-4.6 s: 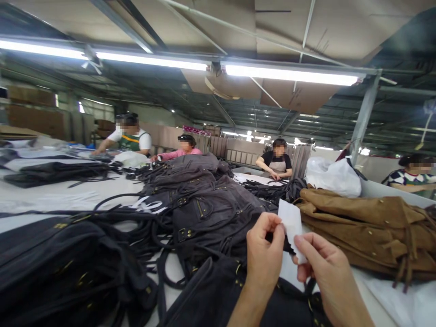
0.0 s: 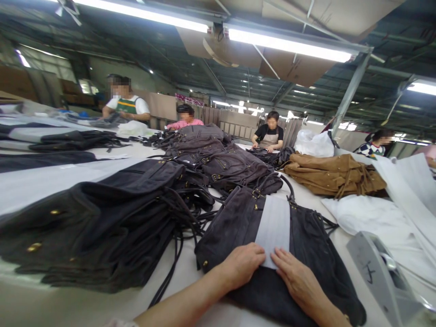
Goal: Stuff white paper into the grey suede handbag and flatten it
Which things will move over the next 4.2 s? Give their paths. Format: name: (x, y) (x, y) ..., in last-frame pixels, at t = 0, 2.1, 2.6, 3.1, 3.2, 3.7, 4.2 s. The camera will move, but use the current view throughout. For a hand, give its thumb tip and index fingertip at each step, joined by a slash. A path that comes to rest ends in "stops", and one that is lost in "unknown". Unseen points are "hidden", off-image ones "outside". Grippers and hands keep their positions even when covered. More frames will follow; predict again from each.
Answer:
dark grey suede handbag: (272, 253) (277, 252) (277, 247) (280, 250) (280, 249) (282, 251) (282, 242)
long white paper strip: (274, 229) (268, 228) (274, 222) (283, 191) stops
left hand: (260, 268)/(264, 266) (270, 310)/(270, 264) (268, 256)/(267, 259) (275, 275)/(272, 258) (272, 295)/(268, 263) (258, 303)/(258, 280) (263, 274)/(263, 259)
right hand: (280, 270)/(270, 255) (285, 318)/(273, 314) unknown

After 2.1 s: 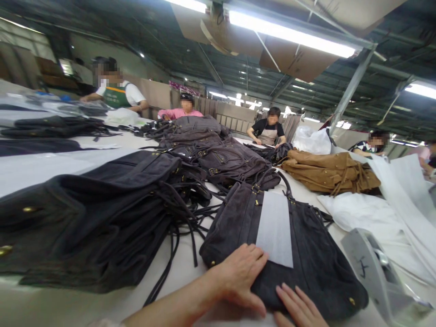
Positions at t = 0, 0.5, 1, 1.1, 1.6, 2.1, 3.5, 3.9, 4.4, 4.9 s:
dark grey suede handbag: (276, 250) (275, 244) (279, 247) (279, 247) (281, 248) (281, 240) (278, 230) (281, 229) (278, 229) (275, 227)
long white paper strip: (275, 229) (275, 226) (278, 166) stops
left hand: (269, 308)/(269, 261) (266, 253)/(265, 256) (275, 273)/(271, 255) (272, 293)/(267, 261) (257, 300)/(257, 278) (263, 272)/(262, 257) (280, 235)/(276, 232) (283, 243)/(277, 229) (278, 244)/(276, 236) (279, 236)/(276, 237)

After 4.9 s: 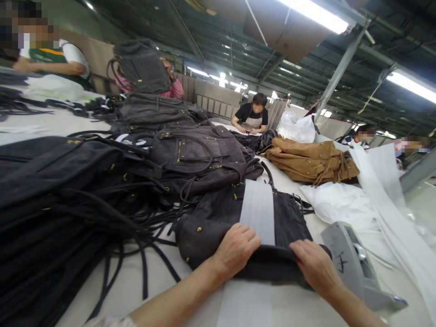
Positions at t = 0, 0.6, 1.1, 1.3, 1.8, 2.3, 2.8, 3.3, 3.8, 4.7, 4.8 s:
dark grey suede handbag: (253, 234) (251, 236) (252, 234) (252, 233) (250, 231) (249, 230) (250, 231) (251, 231) (250, 240) (258, 248) (261, 242)
left hand: (258, 247)/(254, 249) (259, 275)/(263, 271) (254, 284)/(262, 277) (256, 283)/(254, 283) (271, 279)/(294, 270) (269, 282)/(292, 271) (272, 284)/(292, 273) (272, 285)/(292, 275) (279, 295)/(287, 287) (178, 254)/(177, 227) (155, 246)/(164, 229)
right hand: (298, 256)/(289, 249) (314, 284)/(295, 273) (321, 300)/(301, 285) (322, 298)/(301, 285) (328, 275)/(313, 264) (315, 258)/(328, 259) (329, 266)/(326, 249) (317, 237)/(311, 215) (280, 253)/(274, 232) (265, 249)/(259, 239) (263, 250)/(258, 239)

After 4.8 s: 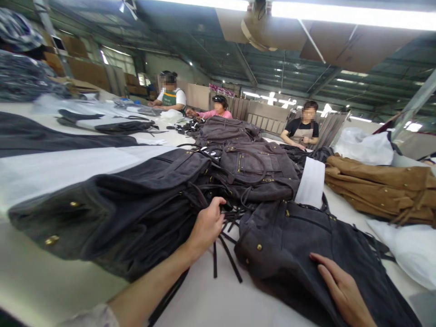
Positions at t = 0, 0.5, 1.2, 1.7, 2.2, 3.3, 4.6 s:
left hand: (230, 230)/(236, 219) (259, 247)/(264, 244) (262, 250)/(260, 254) (243, 251)/(252, 244) (253, 253)/(244, 217) (278, 270)/(274, 273) (270, 274)/(270, 270)
right hand: (320, 273)/(313, 260) (321, 273)/(313, 262) (318, 282)/(311, 261) (314, 294)/(307, 262) (313, 292)/(306, 265) (312, 296)/(305, 265) (291, 310)/(278, 294)

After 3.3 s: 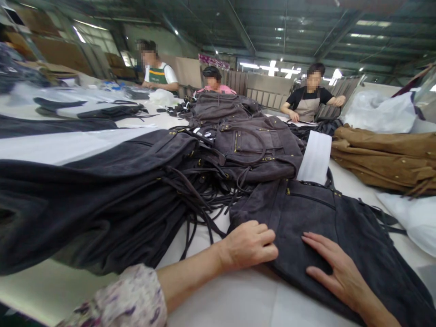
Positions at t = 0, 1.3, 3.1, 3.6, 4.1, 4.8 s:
dark grey suede handbag: (315, 241) (308, 234) (288, 207) (281, 207) (297, 222) (310, 236)
long white paper strip: (315, 158) (315, 158) (315, 158) (310, 179) (302, 210) (313, 228)
left hand: (274, 251)/(270, 254) (265, 256)/(266, 251) unknown
right hand: (309, 270)/(304, 241) (288, 283)/(275, 271) (279, 185)/(276, 178) unknown

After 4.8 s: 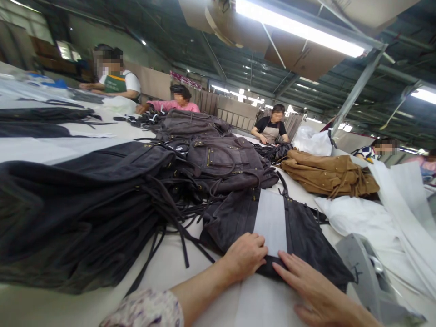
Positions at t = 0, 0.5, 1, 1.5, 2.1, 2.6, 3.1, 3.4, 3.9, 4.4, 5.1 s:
dark grey suede handbag: (272, 236) (273, 235) (272, 235) (272, 238) (272, 235) (264, 217) stops
long white paper strip: (271, 223) (272, 223) (270, 224) (270, 227) (269, 236) (267, 233) (267, 228) (266, 226) (266, 218) (267, 216) (267, 214)
left hand: (266, 264)/(263, 257) (267, 263)/(262, 256) (267, 261)/(267, 251) (268, 261)/(265, 254) (247, 258)/(258, 256) (253, 248)/(254, 246) (252, 241)/(254, 226) (251, 239)/(254, 216) (262, 231)/(268, 227) (270, 228)/(274, 226) (276, 223)/(278, 220)
right hand: (298, 300)/(276, 266) (289, 292)/(283, 288) (299, 309)/(275, 282) (292, 315)/(264, 289) (286, 276)/(278, 265) unknown

